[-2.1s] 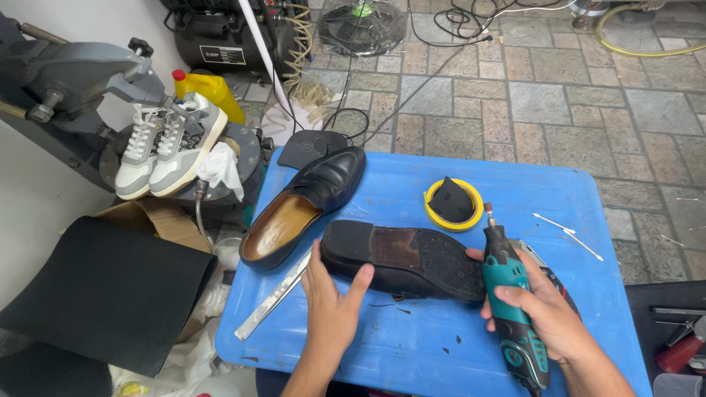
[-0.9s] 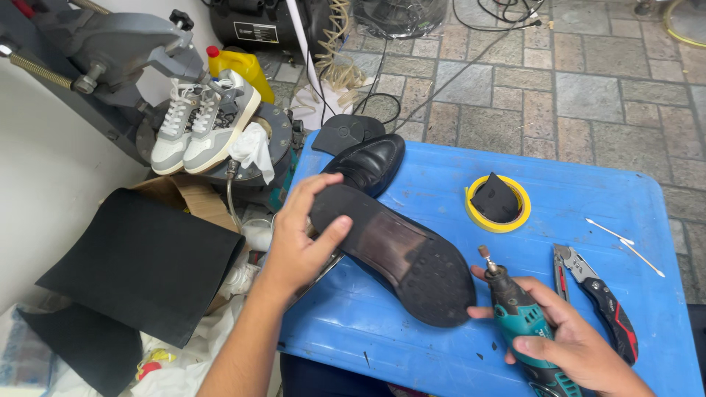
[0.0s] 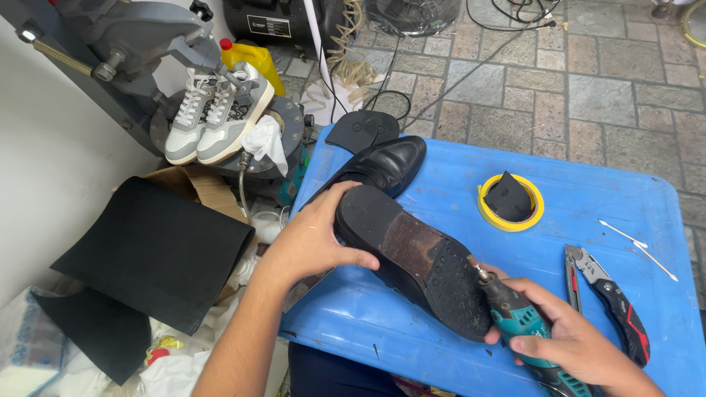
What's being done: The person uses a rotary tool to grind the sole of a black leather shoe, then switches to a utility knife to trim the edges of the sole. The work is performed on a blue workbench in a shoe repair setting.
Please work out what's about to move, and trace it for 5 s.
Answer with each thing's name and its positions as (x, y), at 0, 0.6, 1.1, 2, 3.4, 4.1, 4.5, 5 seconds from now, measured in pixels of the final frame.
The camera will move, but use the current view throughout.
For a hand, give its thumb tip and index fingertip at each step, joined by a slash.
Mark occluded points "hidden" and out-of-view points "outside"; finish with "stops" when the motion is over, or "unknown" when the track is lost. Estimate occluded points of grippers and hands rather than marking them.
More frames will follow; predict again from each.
teal and black rotary tool: (526, 333) (542, 333) (549, 327) (543, 320) (528, 320) (521, 328) (515, 338) (513, 337)
left hand: (376, 268)/(358, 182) (370, 282)/(355, 188) (391, 222)/(373, 193) (383, 219)/(367, 201) stops
right hand: (511, 346)/(494, 292) (523, 345)/(508, 286) (516, 342)/(515, 287) (503, 336)/(486, 275) (498, 342)/(484, 274) (498, 355)/(483, 287) (496, 362)/(479, 295) (491, 362)/(476, 293)

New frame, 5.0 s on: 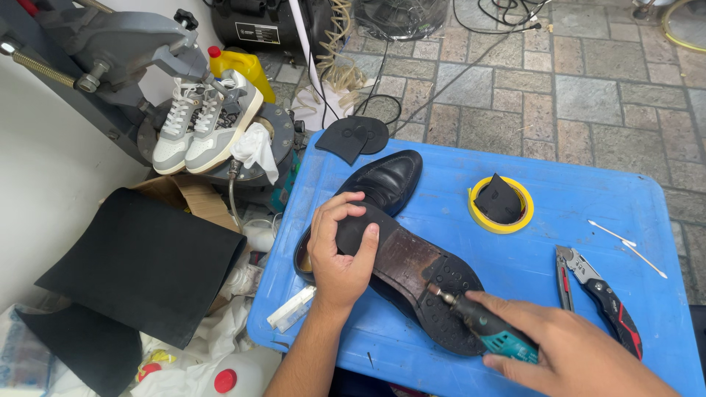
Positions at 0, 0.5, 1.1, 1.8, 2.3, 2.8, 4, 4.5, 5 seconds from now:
teal and black rotary tool: (509, 342) (504, 353) (507, 347) (499, 360) (502, 364) (500, 364) (502, 364) (507, 361) (528, 327)
right hand: (487, 367)/(471, 298) (489, 376)/(471, 310) (489, 373)/(473, 300) (485, 386)/(465, 313) (487, 388)/(469, 317) (481, 387)/(467, 316) (482, 388)/(469, 315) (491, 383)/(472, 310) (499, 351)/(481, 278)

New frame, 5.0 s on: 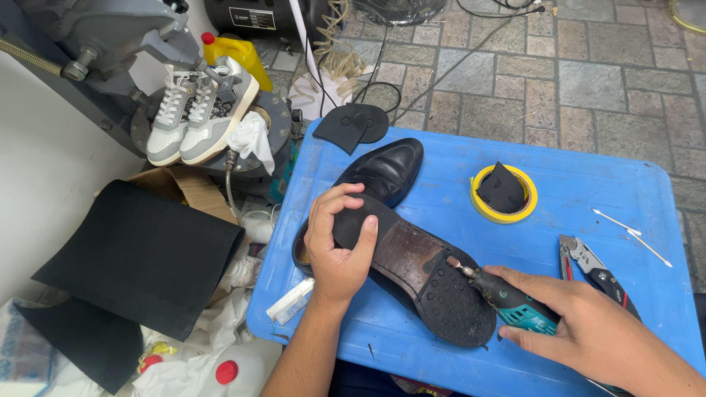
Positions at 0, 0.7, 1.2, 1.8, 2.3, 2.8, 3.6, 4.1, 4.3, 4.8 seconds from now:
teal and black rotary tool: (529, 316) (524, 317) (519, 324) (514, 333) (515, 331) (503, 353) (540, 313) (536, 310) stops
right hand: (500, 341)/(482, 268) (502, 342)/(485, 273) (499, 351)/(480, 277) (494, 361)/(477, 289) (497, 362)/(479, 287) (485, 376)/(463, 300) (518, 335)/(498, 264) (516, 331)/(498, 265) (514, 331)/(496, 264) (510, 331)/(493, 264)

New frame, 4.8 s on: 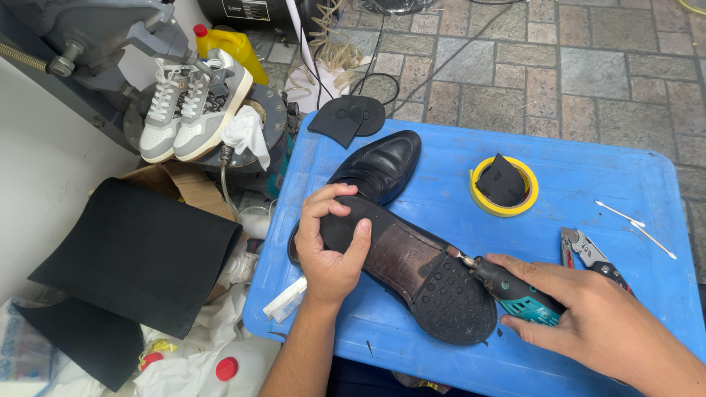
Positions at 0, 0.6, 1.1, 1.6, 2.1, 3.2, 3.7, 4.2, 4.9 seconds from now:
teal and black rotary tool: (531, 305) (531, 307) (532, 304) (523, 315) (530, 306) (514, 321) (504, 342) (506, 338) (500, 358)
right hand: (508, 327)/(491, 259) (509, 330)/(489, 261) (508, 326)/(491, 259) (500, 339)/(481, 269) (506, 327)/(490, 260) (497, 354)/(482, 279) (483, 366)/(462, 287) (494, 369)/(473, 291) (482, 381)/(465, 305)

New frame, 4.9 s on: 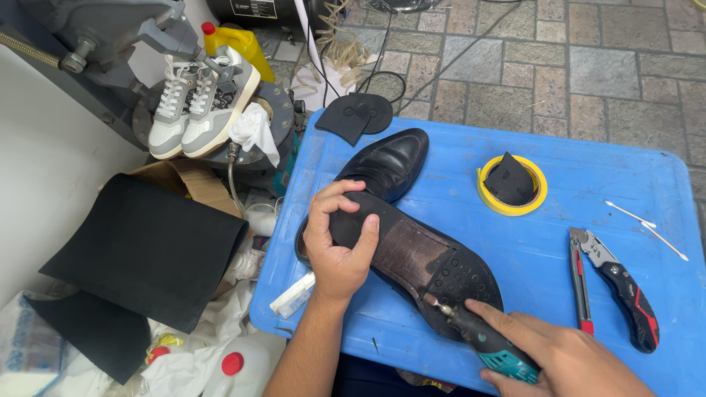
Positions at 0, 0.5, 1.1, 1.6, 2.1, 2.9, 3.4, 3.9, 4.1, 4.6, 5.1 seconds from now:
teal and black rotary tool: (505, 356) (503, 357) (507, 346) (504, 352) (510, 341) (530, 315) (522, 323) (527, 319) (520, 325) (526, 319) (510, 343)
right hand: (487, 379)/(470, 304) (487, 378)/(471, 303) (489, 368)/(476, 292) (487, 371)/(471, 295) (492, 369)/(479, 294) (510, 340)/(499, 270) (510, 352)/(490, 277) (509, 347)/(492, 273) (505, 353)/(487, 279) (507, 349)/(495, 276) (490, 366)/(473, 292)

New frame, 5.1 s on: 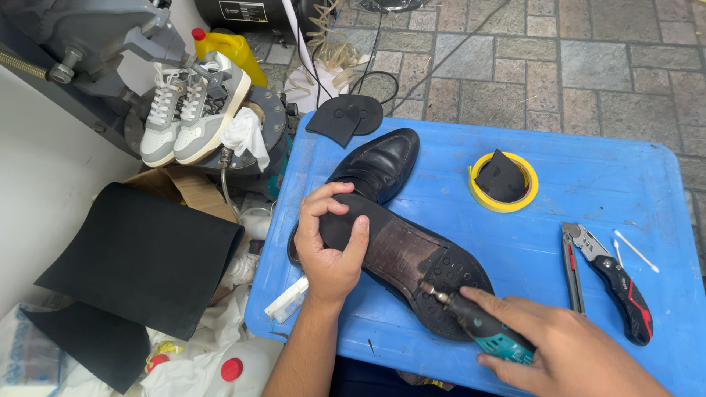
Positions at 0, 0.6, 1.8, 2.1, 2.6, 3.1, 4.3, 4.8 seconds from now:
black leather loafer: (404, 261) (408, 258) (419, 258) (420, 268) (547, 166) (591, 139) (604, 166) (604, 166)
black leather loafer: (367, 174) (367, 174) (367, 174) (367, 174) (367, 174) (367, 174) (354, 193) (439, 290)
teal and black rotary tool: (503, 341) (550, 315) (556, 304) (573, 309) (628, 314) (621, 317) (598, 313) (612, 319)
left hand: (363, 217)/(343, 208) (368, 210)/(357, 193) (431, 324)/(431, 279) (381, 296)/(413, 213) (503, 201)/(507, 126) (543, 160)/(574, 114) (347, 224)/(334, 230) (410, 231)/(410, 239)
right hand: (484, 365)/(466, 290) (541, 297)/(518, 250) (586, 286)/(544, 239) (615, 296)/(574, 248) (677, 312)/(643, 258) (656, 307)/(636, 257) (619, 307)/(605, 270) (635, 323)/(610, 276)

